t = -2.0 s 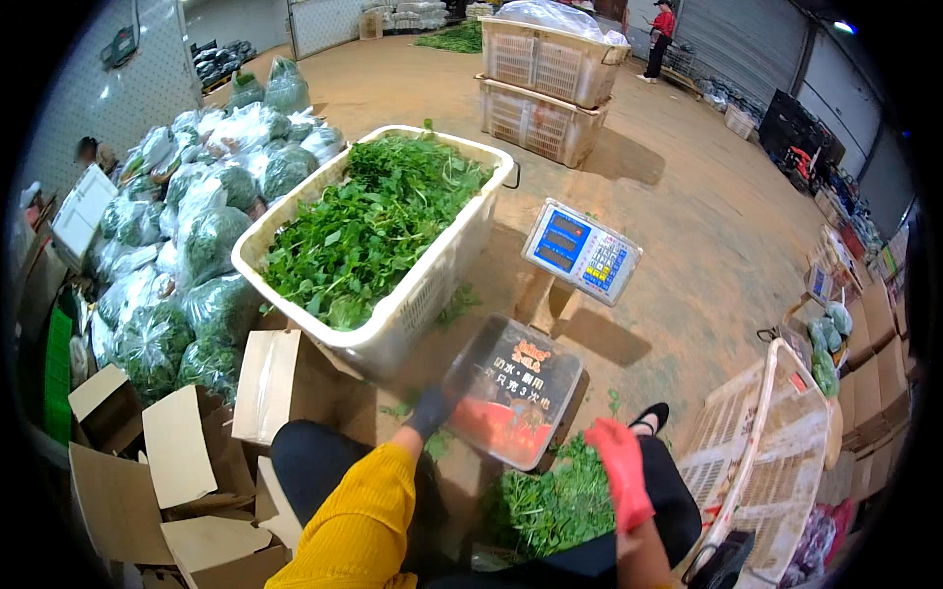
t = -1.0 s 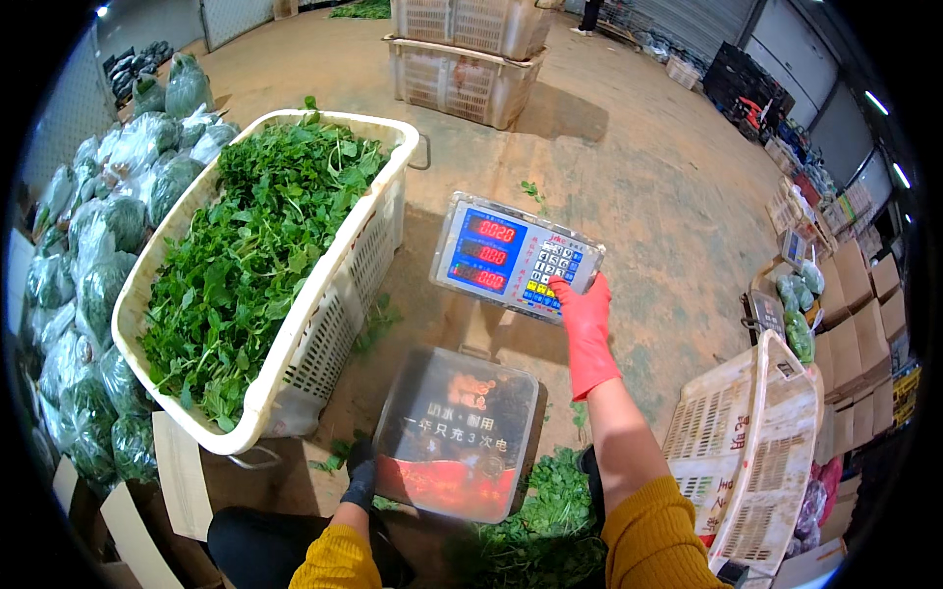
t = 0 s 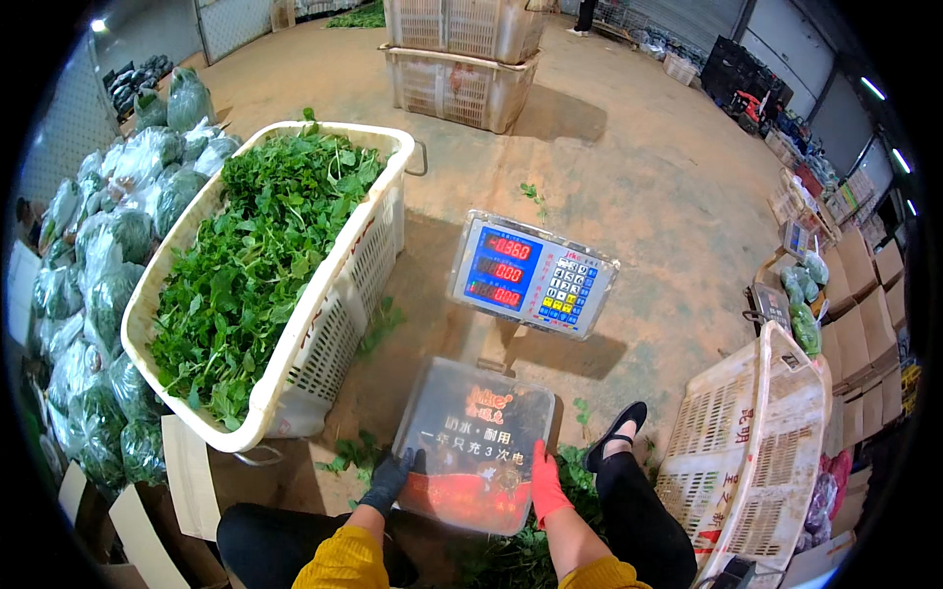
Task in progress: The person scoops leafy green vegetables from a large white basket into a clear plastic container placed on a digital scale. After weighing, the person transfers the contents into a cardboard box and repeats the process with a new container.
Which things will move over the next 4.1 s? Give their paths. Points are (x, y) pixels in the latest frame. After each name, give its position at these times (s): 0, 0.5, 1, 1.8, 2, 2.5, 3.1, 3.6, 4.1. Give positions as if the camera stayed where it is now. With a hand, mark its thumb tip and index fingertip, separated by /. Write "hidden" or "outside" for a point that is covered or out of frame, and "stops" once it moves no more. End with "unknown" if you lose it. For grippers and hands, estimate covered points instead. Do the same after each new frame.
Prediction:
open cardboard box: (221, 482) (221, 482) (221, 482) (221, 482) (221, 482) (206, 465) (132, 486) (178, 422) (463, 441)
left hand: (416, 456)/(398, 449) (432, 459)/(437, 416) (473, 461)/(467, 427) (388, 389)/(364, 353) (254, 446)/(197, 425) (242, 504)/(197, 497) (152, 586)/(159, 575) (236, 525)/(229, 482) (236, 416)/(237, 414)
right hand: (540, 443)/(539, 451) (613, 329)/(609, 326) (570, 293)/(593, 293) (589, 399)/(585, 411) (575, 433)/(575, 438) (558, 453)/(558, 453) (512, 468)/(506, 459) (553, 482)/(565, 388) (588, 411)/(583, 390)

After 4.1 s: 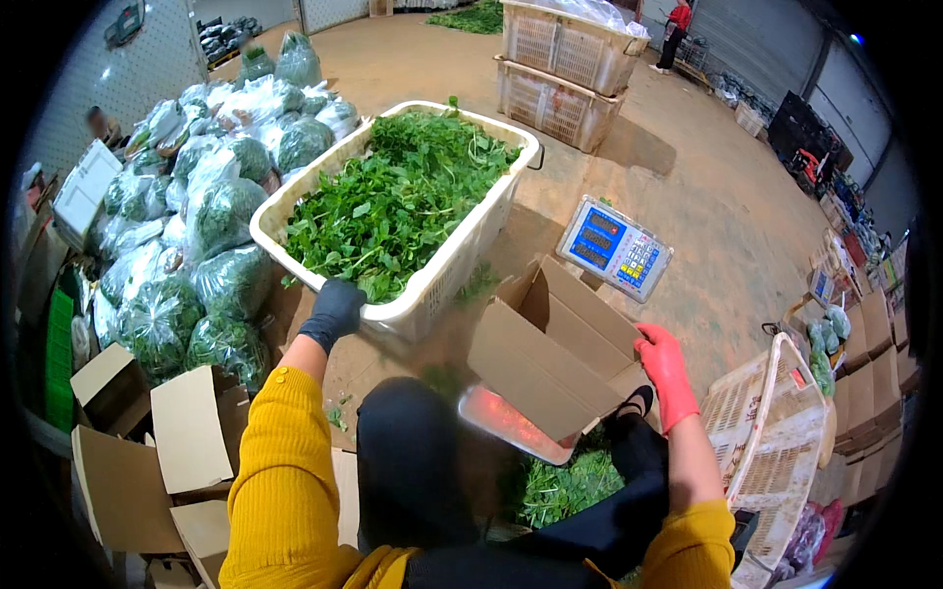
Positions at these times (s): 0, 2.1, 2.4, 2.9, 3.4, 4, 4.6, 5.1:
white basket of leafy greens: (398, 214) (381, 277) stops
handful of leafy greens: hidden (320, 282) (309, 314) (307, 319) (307, 272) (327, 346) (327, 331) (354, 170)
left hand: (355, 312)/(356, 311) (247, 312)/(221, 308) stops
right hand: (640, 345)/(638, 332) (383, 246)/(366, 235) (371, 323)/(321, 287) (329, 313)/(293, 292) (362, 267)/(326, 252) (384, 348)/(322, 330) (369, 322)/(352, 305) (417, 166)/(411, 152)

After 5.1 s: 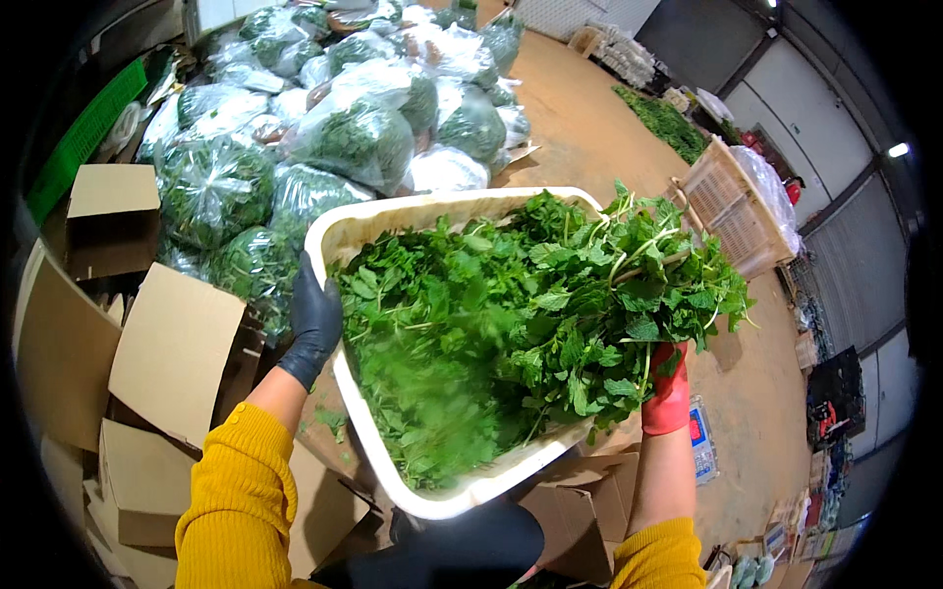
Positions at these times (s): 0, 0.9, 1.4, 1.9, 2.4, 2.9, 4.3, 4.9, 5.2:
white basket of leafy greens: (479, 339) (474, 335) (458, 342) (459, 337) (465, 338) (480, 348) (475, 341) stops
handful of leafy greens: (634, 302) (661, 514) (593, 521) (586, 520) (575, 524) (603, 530) stops
handful of leafy greens: hidden hidden hidden hidden hidden hidden (422, 354) (621, 297) (743, 410)
left hand: (328, 281)/(302, 250) (304, 255)/(290, 232) (284, 252)/(271, 233) (281, 251)/(269, 233) (307, 261)/(294, 241) (317, 276)/(297, 250) (331, 279)/(306, 252) (333, 277)/(307, 248) (317, 266)/(299, 241)
right hand: (664, 331)/(656, 299) (683, 509)/(677, 492) (581, 512)/(581, 496) (584, 520)/(591, 499) (566, 505)/(574, 503) (506, 436)/(496, 398) (459, 372)/(453, 355) (679, 314)/(672, 293) (776, 418)/(775, 388)

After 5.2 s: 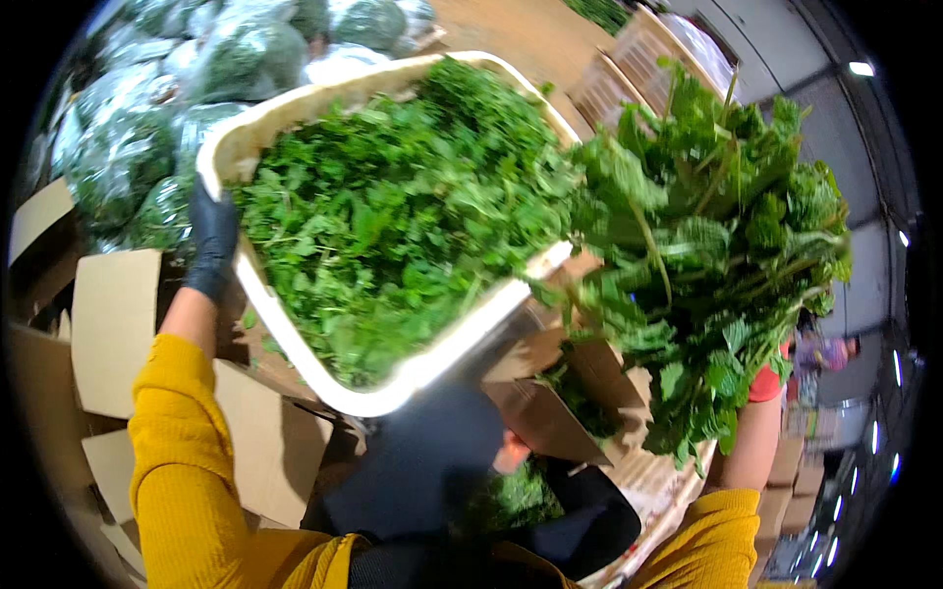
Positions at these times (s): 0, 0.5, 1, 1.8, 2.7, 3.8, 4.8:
handful of leafy greens: (700, 250) (593, 393) (564, 386) (565, 411) (576, 389) hidden (580, 393)
handful of leafy greens: hidden hidden hidden hidden hidden (347, 337) (615, 146)
left hand: (217, 192)/(197, 175) (205, 188)/(186, 173) (196, 190)/(178, 177) (203, 191)/(184, 176) (193, 189)/(182, 179) (220, 198)/(196, 176) (227, 195)/(201, 176)
right hand: (740, 259)/(732, 228) (593, 387)/(587, 366) (547, 392)/(553, 365) (540, 367)/(543, 350) (517, 401)/(518, 403) (375, 340)/(347, 316) (651, 144)/(635, 126)

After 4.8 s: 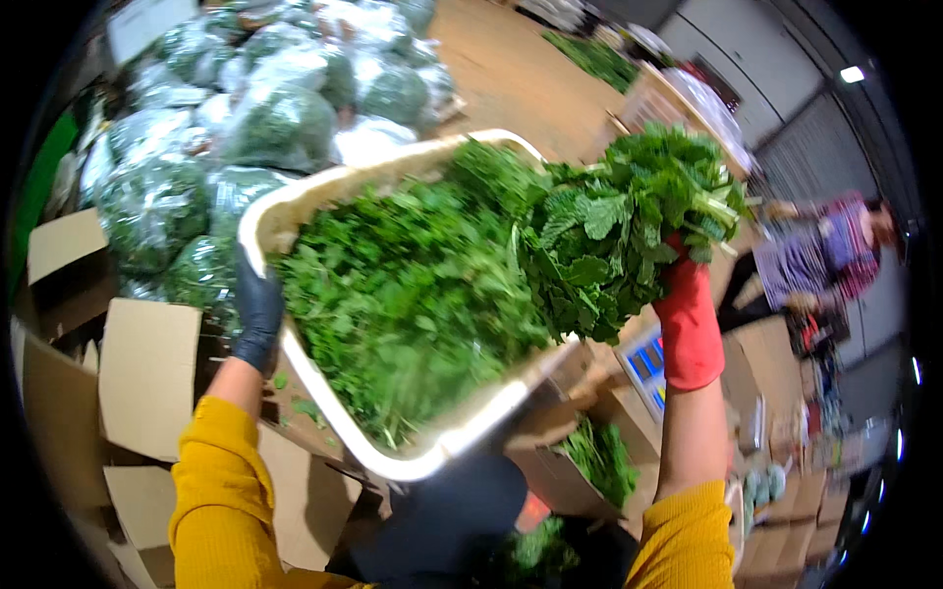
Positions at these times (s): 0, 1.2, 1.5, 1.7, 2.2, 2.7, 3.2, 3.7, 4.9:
white basket of leafy greens: (413, 294) (442, 278) stops
handful of leafy greens: (626, 228) (638, 463) (615, 449) (602, 449) (610, 449) (630, 465) (609, 460) (604, 465) (574, 460)
left hand: (263, 265)/(237, 243) (577, 434)/(583, 425) (565, 446)/(560, 442) (545, 457)/(539, 450) (550, 465)/(547, 459) (593, 443)/(597, 433) (564, 445)/(559, 437) (564, 467)/(558, 455) (530, 446)/(535, 430)
right hand: (659, 224)/(645, 206) (649, 475)/(659, 463) (600, 461)/(625, 440) (582, 467)/(615, 432) (621, 446)/(629, 437) (630, 481)/(638, 468) (595, 501)/(596, 497) (615, 474)/(611, 467) (548, 480)/(572, 430)

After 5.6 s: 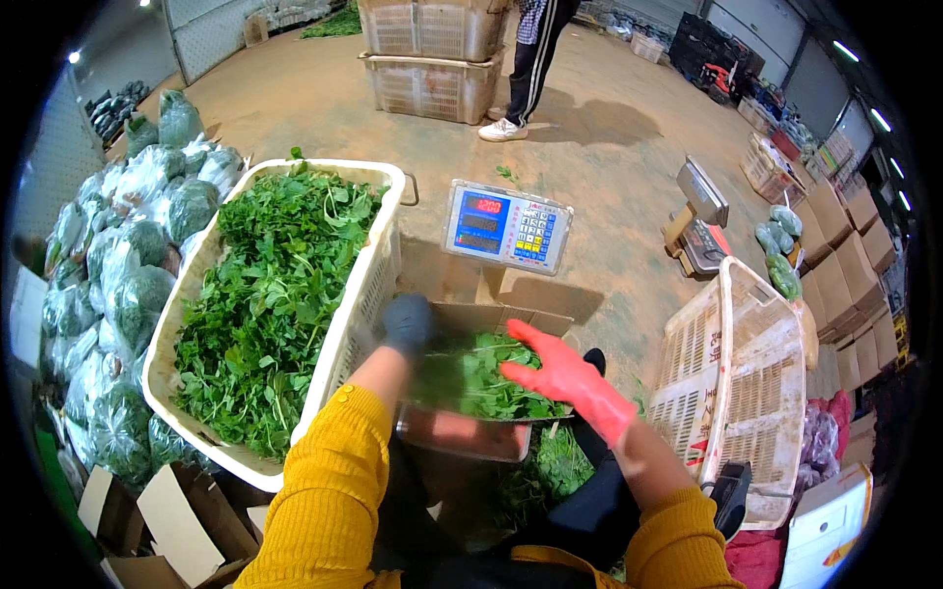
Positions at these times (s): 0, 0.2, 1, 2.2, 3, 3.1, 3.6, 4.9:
open cardboard box: (486, 365) (486, 365) (486, 365) (497, 354) (648, 297) (640, 300) (627, 295) (627, 295)
handful of leafy greens: (486, 375) (486, 375) (486, 375) (494, 358) (646, 299) (639, 301) (630, 283) (630, 283)
left hand: (430, 313)/(421, 313) (428, 311)/(423, 312) (489, 288)/(485, 284) (424, 332)/(397, 331) (571, 326)/(569, 315) (580, 322)/(574, 311) (541, 369)/(541, 357) (602, 344)/(619, 325)
right hand: (511, 369)/(518, 324) (556, 333)/(558, 316) (550, 315)/(553, 299) (578, 356)/(590, 379) (704, 318)/(712, 318) (690, 316)/(698, 313) (672, 324)/(679, 312) (671, 260)/(670, 247)

